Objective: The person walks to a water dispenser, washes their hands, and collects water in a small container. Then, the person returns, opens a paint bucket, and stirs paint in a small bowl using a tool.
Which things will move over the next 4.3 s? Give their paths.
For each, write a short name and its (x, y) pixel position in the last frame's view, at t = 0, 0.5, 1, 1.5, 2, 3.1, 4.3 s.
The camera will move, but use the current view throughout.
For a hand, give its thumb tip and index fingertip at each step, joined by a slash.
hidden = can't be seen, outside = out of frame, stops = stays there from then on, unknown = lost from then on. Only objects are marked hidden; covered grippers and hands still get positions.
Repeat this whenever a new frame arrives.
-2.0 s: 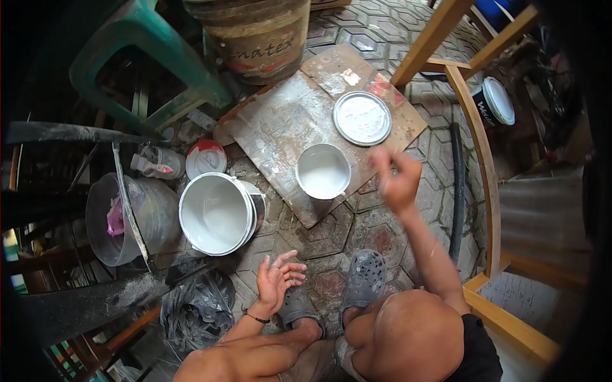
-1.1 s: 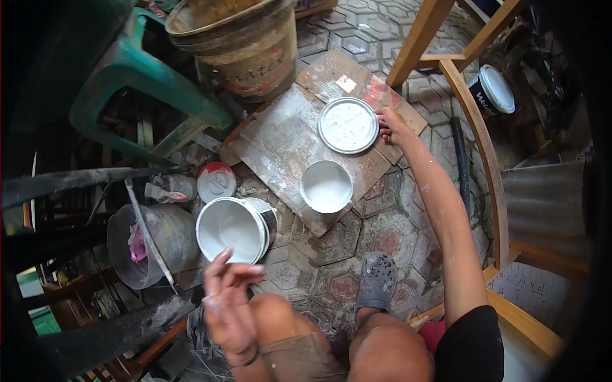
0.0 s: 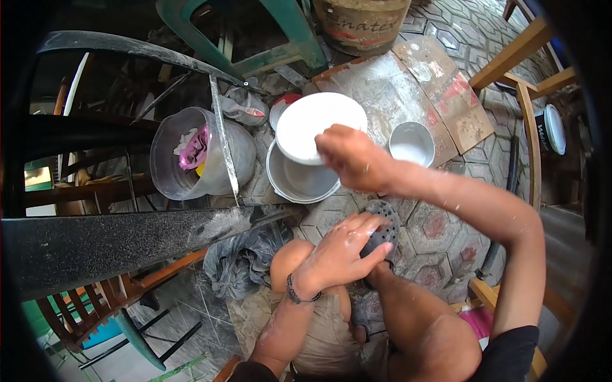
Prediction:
round white paint bucket lid: (320, 127) (299, 167) (302, 163) (300, 158) (303, 161) stops
thin paint-covered stirring stick: hidden hidden hidden hidden hidden (234, 88) (424, 144)
left hand: (384, 249)/(385, 225) (311, 239)/(310, 226) (308, 204)/(303, 184) (319, 193)/(301, 161) (326, 196)/(303, 162) (323, 196)/(303, 162) (392, 185)/(388, 160)
right hand: (337, 161)/(329, 154) (324, 208)/(317, 202) (332, 200)/(325, 196) (331, 171)/(324, 160) (306, 137)/(298, 126) (242, 77)/(239, 72) (434, 127)/(438, 125)

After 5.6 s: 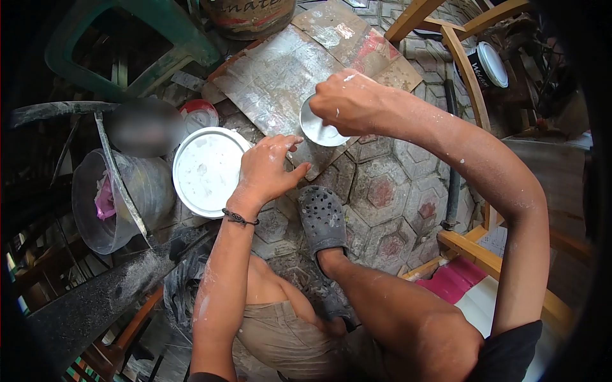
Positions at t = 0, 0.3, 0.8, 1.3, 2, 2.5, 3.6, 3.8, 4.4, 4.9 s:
thin paint-covered stirring stick: (322, 128) (318, 123) (312, 115) hidden hidden (323, 129) (320, 110) (337, 124) (317, 110) (322, 125)
left hand: (305, 166)/(300, 142) (302, 166)/(301, 146) (299, 174)/(298, 159) (305, 173)/(302, 148) stops
right hand: (334, 108)/(336, 107) (334, 105)/(337, 105) (327, 98)/(325, 96) (330, 96)/(331, 92) (327, 95)/(326, 92) (327, 100)/(327, 96) (329, 94)/(327, 92) (330, 94)/(329, 92) (325, 93)/(322, 91) (327, 101)/(327, 98)

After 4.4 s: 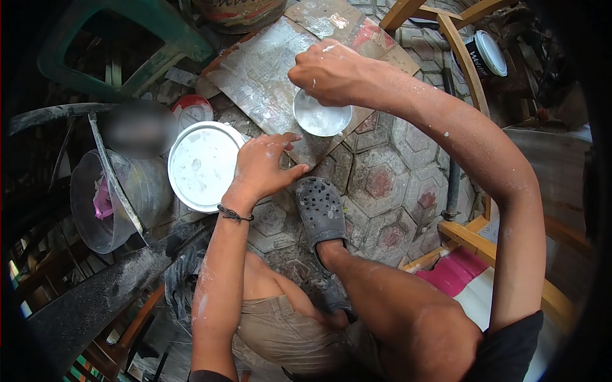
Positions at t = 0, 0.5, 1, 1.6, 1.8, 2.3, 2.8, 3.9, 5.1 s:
thin paint-covered stirring stick: (310, 100) (315, 115) (330, 118) (307, 104) (309, 107) (314, 116) hidden (318, 120) (327, 115)
left hand: (303, 168)/(297, 139) (302, 169)/(297, 140) (293, 165)/(287, 159) (297, 171)/(286, 164) (299, 168)/(287, 164) (285, 151)/(287, 138) (290, 155)/(287, 145) (300, 164)/(298, 140) (302, 157)/(295, 134)

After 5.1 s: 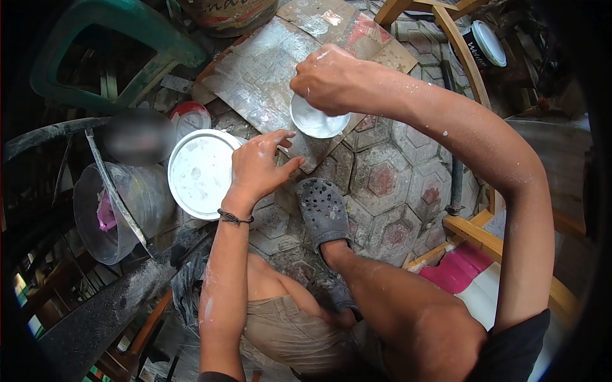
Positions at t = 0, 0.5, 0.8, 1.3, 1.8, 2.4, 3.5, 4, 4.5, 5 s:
thin paint-covered stirring stick: (323, 117) hidden hidden hidden hidden hidden (315, 113) (316, 107) (311, 102) (325, 102)
right hand: (309, 91)/(310, 87) (306, 94)/(306, 92) (303, 96)/(305, 93) (302, 90)/(304, 89) (304, 91)/(306, 90) (303, 91)/(305, 88) (313, 84)/(308, 81) (312, 79)/(309, 77) (311, 77)/(308, 73) (326, 78)/(315, 72)

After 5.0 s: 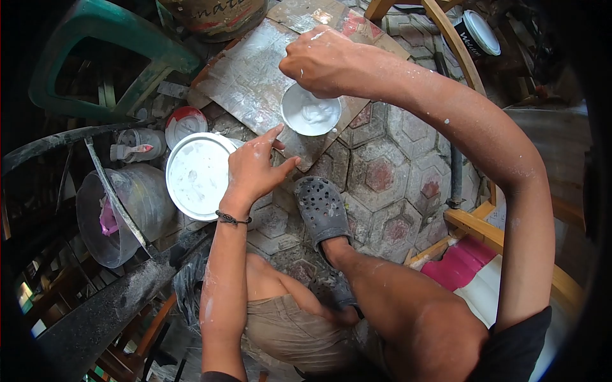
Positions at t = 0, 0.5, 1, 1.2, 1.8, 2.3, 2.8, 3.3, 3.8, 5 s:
thin paint-covered stirring stick: (313, 99) (304, 103) (321, 117) hidden hidden hidden hidden hidden (298, 113) hidden
right hand: (312, 75)/(301, 70) (311, 82)/(305, 77) (313, 86)/(312, 82) (308, 83)/(306, 79) (305, 86)/(306, 82) (303, 93)/(304, 88) (297, 100)/(291, 94) (300, 90)/(303, 85) (298, 87)/(297, 86) (313, 89)/(308, 86)

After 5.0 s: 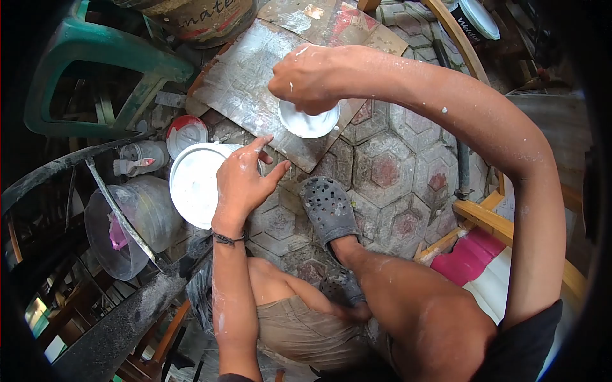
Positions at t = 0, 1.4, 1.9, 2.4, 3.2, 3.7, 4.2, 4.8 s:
left hand: (284, 164)/(270, 137) (269, 160)/(261, 137) (264, 157)/(253, 138) (272, 159)/(254, 139) (248, 163)/(249, 140) stops
right hand: (308, 91)/(302, 89) (284, 87)/(280, 82) (284, 92)/(284, 89) (289, 93)/(290, 90) (293, 84)/(286, 80) (288, 91)/(286, 84) (288, 93)/(289, 90) (286, 88)/(287, 84)

